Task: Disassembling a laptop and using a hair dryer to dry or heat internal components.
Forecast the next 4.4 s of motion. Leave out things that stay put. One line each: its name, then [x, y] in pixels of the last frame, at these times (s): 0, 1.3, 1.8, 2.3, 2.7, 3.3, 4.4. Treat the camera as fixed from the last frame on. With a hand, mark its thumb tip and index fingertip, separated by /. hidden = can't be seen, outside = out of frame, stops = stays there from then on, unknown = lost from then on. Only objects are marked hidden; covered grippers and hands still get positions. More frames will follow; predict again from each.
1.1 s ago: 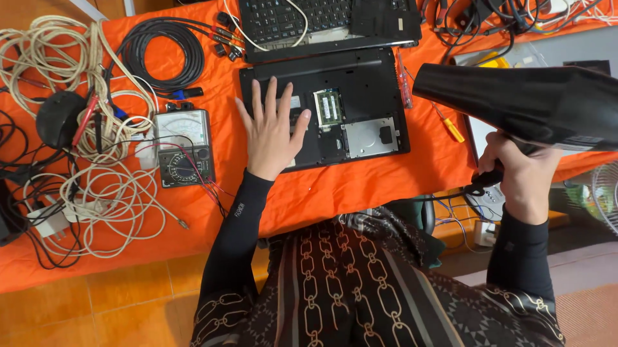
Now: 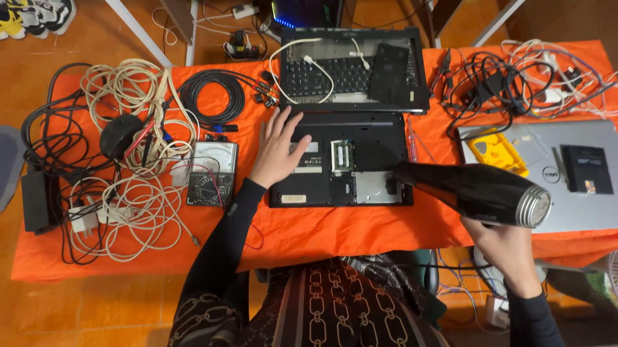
black hair dryer: [478, 193] [478, 180] [475, 181] [465, 182] [440, 189] [420, 173] [408, 146]
left hand: [308, 139]/[300, 115] [311, 134]/[303, 109] [309, 134]/[302, 110] [310, 135]/[302, 110] [301, 128]/[274, 98] [287, 121]/[262, 99] [273, 116]/[260, 99]
right hand: [465, 213]/[469, 193] [461, 201]/[462, 181] [458, 201]/[459, 179] [451, 202]/[452, 180] [431, 214]/[429, 191] [417, 198]/[412, 177] [408, 178]/[409, 169]

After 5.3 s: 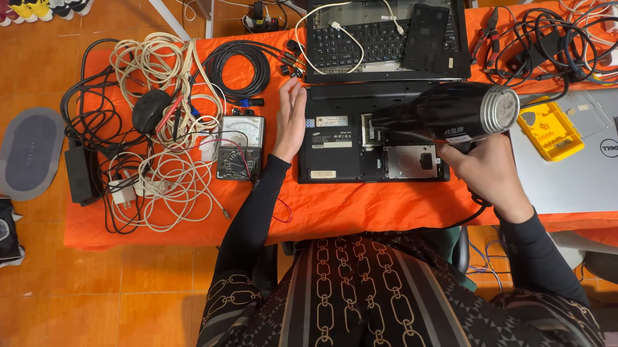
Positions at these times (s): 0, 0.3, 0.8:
black hair dryer: [452, 113] [464, 113] [485, 121]
black Samsung laptop with open bottom panel: [373, 133] [377, 132] [387, 134]
left hand: [299, 91]/[296, 78] [303, 91]/[301, 81] [313, 93]/[313, 83]
right hand: [443, 148]/[442, 134] [450, 149]/[448, 139] [465, 153]/[468, 150]

